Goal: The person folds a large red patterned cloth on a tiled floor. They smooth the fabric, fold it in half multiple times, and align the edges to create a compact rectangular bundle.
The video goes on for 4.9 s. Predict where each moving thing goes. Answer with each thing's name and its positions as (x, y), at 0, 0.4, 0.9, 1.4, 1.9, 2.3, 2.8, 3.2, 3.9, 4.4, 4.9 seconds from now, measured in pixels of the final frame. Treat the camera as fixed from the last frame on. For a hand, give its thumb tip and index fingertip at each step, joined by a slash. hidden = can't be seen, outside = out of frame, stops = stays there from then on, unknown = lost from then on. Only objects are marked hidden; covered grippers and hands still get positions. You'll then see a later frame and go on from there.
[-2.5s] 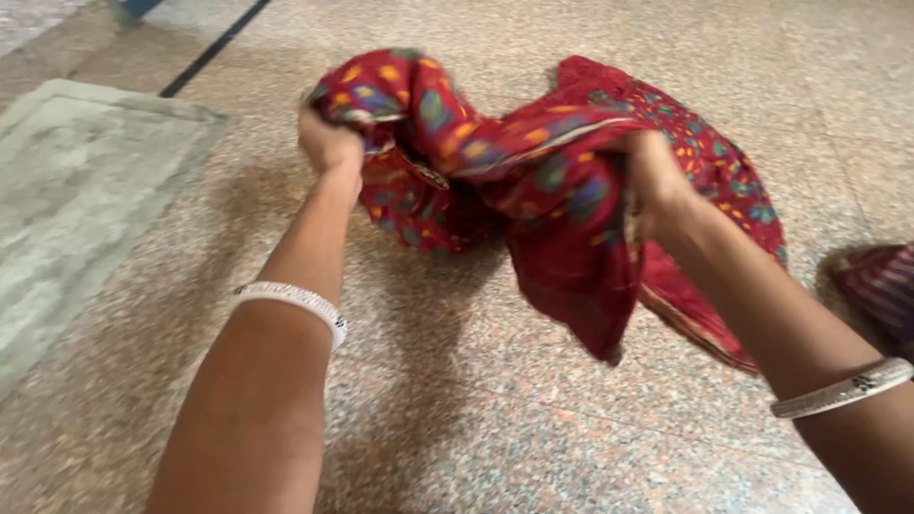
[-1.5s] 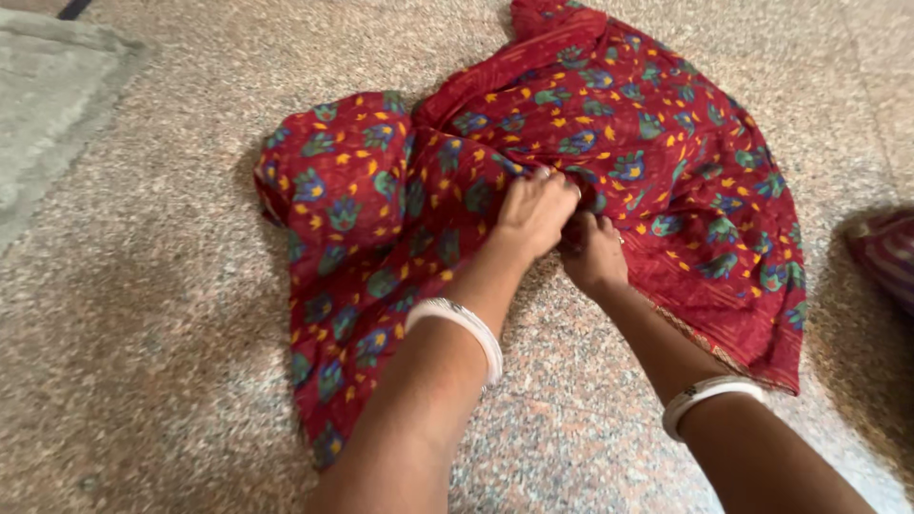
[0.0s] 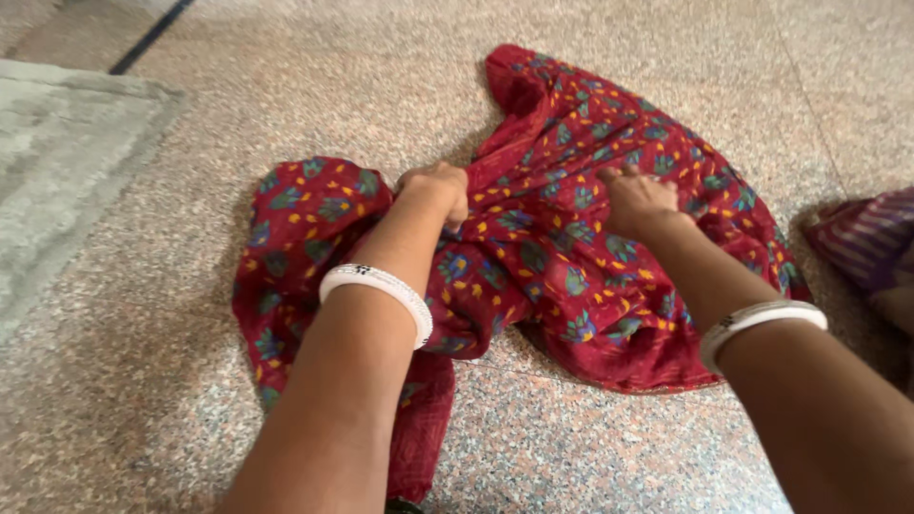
red patterned cloth: (500, 250) (507, 244) (511, 236) (436, 293) (410, 306) (423, 271) (422, 264) (389, 296) (379, 282) (443, 226) (452, 185)
left hand: (451, 223)/(446, 202) (504, 202)/(499, 164) (500, 212)/(507, 169) (377, 266)/(373, 267) (470, 180)/(472, 175) (541, 172)/(555, 124) (531, 193)/(553, 147) (491, 197)/(494, 191) (468, 182)/(460, 158) (541, 129)/(534, 84) (599, 218)/(600, 179)
right hand: (612, 223)/(602, 174) (592, 244)/(605, 181) (567, 233)/(581, 191) (461, 277)/(454, 263) (569, 229)/(606, 185) (600, 236)/(623, 208) (591, 236)/(608, 214) (556, 225)/(577, 207) (553, 211)/(581, 208) (595, 150)/(650, 95) (594, 216)/(619, 182)

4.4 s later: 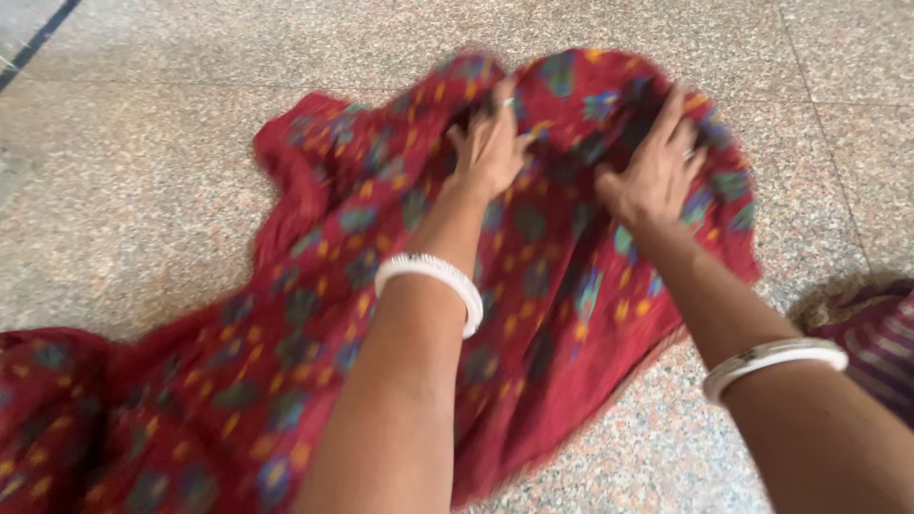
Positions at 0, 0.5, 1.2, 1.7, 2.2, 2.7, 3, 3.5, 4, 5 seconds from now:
red patterned cloth: (393, 307) (402, 234) (323, 293) (270, 303) (259, 305) (217, 287) (272, 285) (368, 214) (379, 219) (353, 278)
left hand: (519, 147)/(503, 80) (612, 272)/(608, 207) (453, 329)/(434, 244) (257, 474)/(226, 347) (214, 372)/(211, 334) (198, 343)/(154, 301) (257, 438)/(240, 323) (359, 281)/(376, 224) (299, 249)/(315, 232) (224, 380)/(118, 335)
right hand: (602, 176)/(689, 93) (602, 261)/(635, 210) (444, 268)/(445, 228) (293, 441)/(214, 352) (253, 375)/(237, 360) (217, 380)/(208, 328) (338, 347)/(258, 320) (427, 261)/(380, 216) (439, 199)/(406, 187) (245, 343)/(245, 304)

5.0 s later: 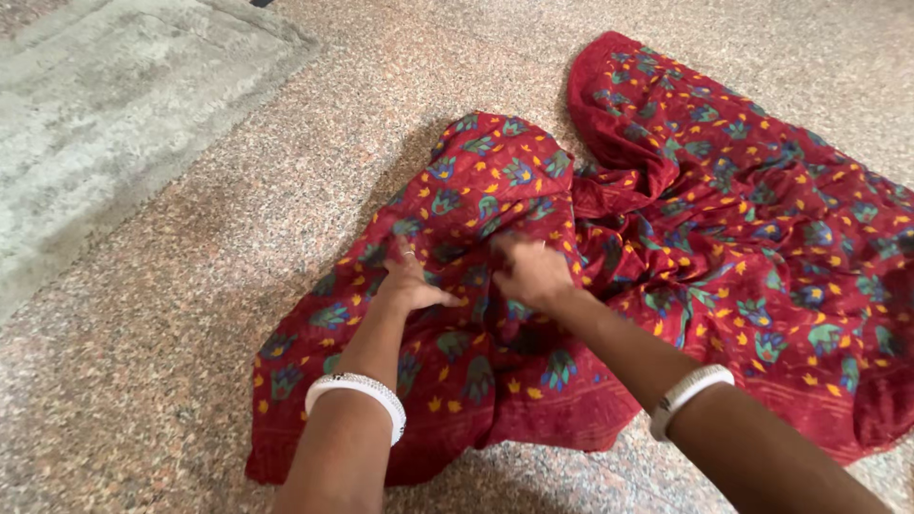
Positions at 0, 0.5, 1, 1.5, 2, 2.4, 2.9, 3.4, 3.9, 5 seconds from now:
red patterned cloth: (600, 271) (600, 283) (638, 319) (651, 329) (637, 316) (638, 332) (602, 327) (538, 284) (533, 267) (496, 278)
left hand: (456, 303)/(393, 233) (457, 274)/(421, 249) (479, 241)/(465, 231) (582, 355)/(580, 316) (515, 277)/(467, 252) (497, 334)/(493, 323) (420, 223)/(413, 210) (384, 163)/(381, 64) (357, 305)/(354, 223) (241, 302)/(236, 299)
right hand: (494, 282)/(499, 252) (508, 285)/(516, 259) (542, 340)/(541, 339) (618, 245)/(599, 274) (566, 322)/(541, 300) (579, 303)/(596, 233) (541, 230)/(538, 228) (483, 144)/(527, 69) (392, 290)/(403, 218) (325, 342)/(325, 290)

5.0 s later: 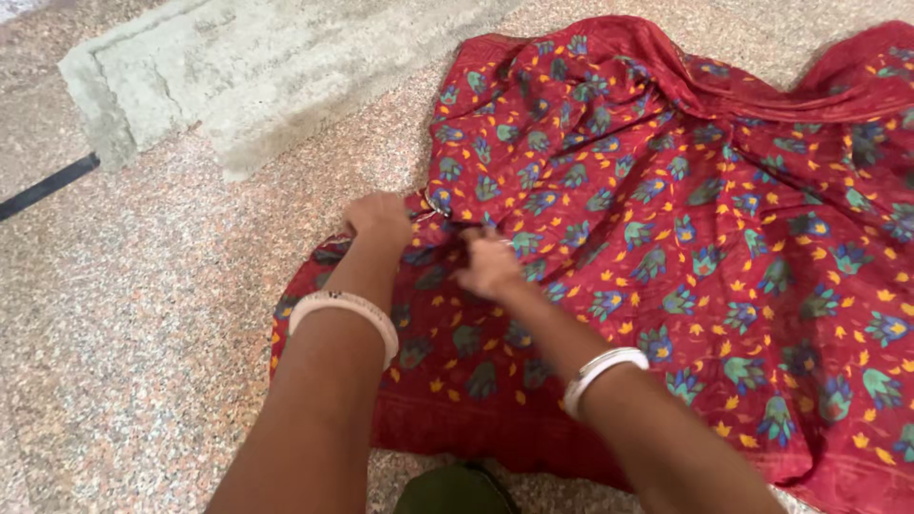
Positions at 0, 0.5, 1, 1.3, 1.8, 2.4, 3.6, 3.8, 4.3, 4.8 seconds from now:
red patterned cloth: (643, 257) (630, 261) (610, 279) (613, 282) (612, 270) (594, 243) (572, 257) (592, 267) (602, 256) (589, 237)
left hand: (396, 225)/(390, 221) (454, 200)/(426, 189) (479, 255)/(482, 216) (514, 330)/(558, 307) (522, 241)/(463, 217) (379, 101)/(359, 31) (607, 300)/(626, 257) (668, 308)/(690, 269) (673, 245)/(699, 173) (650, 238)/(659, 198)
right hand: (459, 279)/(467, 231) (519, 261)/(515, 194) (522, 252)/(515, 247) (505, 212)/(568, 164) (563, 215)/(553, 223) (405, 121)/(401, 106) (657, 298)/(680, 248) (714, 299)/(750, 247) (710, 224)/(749, 164) (686, 231)/(736, 196)

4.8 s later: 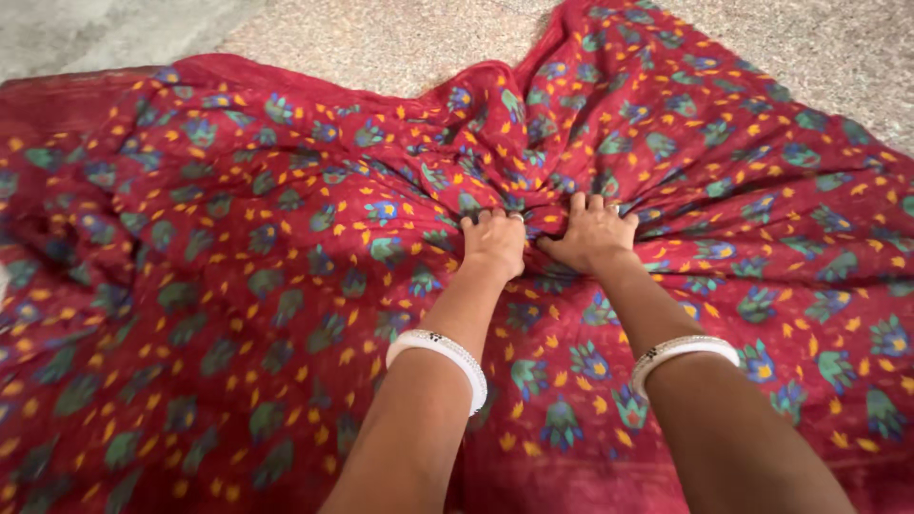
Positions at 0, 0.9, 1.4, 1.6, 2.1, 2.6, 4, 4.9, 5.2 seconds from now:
red patterned cloth: (450, 271) (461, 289) (487, 273) (496, 254) (526, 230) (526, 232) (527, 210) (581, 228) (592, 220)
left hand: (509, 259)/(510, 214) (594, 256)/(591, 218) (595, 221)/(595, 190) (604, 187)/(598, 158) (643, 180)/(594, 133) (682, 169)/(641, 128) (736, 256)/(719, 174) outside outside
right hand: (539, 245)/(581, 197) (681, 318)/(668, 270) (681, 234)/(661, 199) (652, 190)/(642, 159) (633, 167)/(640, 132) (671, 132)/(690, 105) (722, 154)/(749, 129) outside outside

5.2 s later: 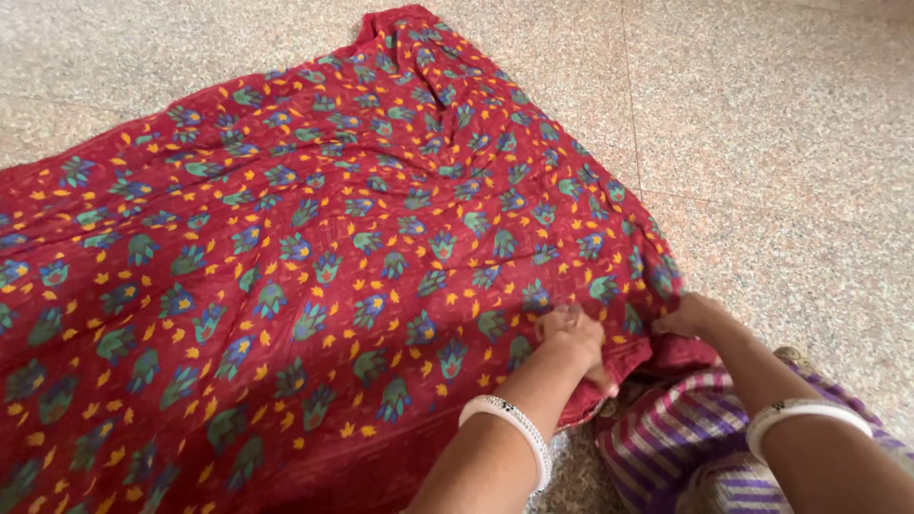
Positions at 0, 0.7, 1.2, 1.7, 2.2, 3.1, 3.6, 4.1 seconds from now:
red patterned cloth: (293, 286) (258, 290) (227, 316) (130, 356) (126, 348) (105, 365) (78, 366) (71, 360)
left hand: (610, 391)/(585, 338) (603, 347)/(594, 317) (400, 288)/(394, 264) (102, 453)/(106, 414) outside/(79, 510) outside outside outside
right hand: (654, 331)/(676, 313) (678, 275)/(711, 238) (418, 209)/(405, 181) (140, 420)/(134, 375) outside/(97, 497) outside outside outside

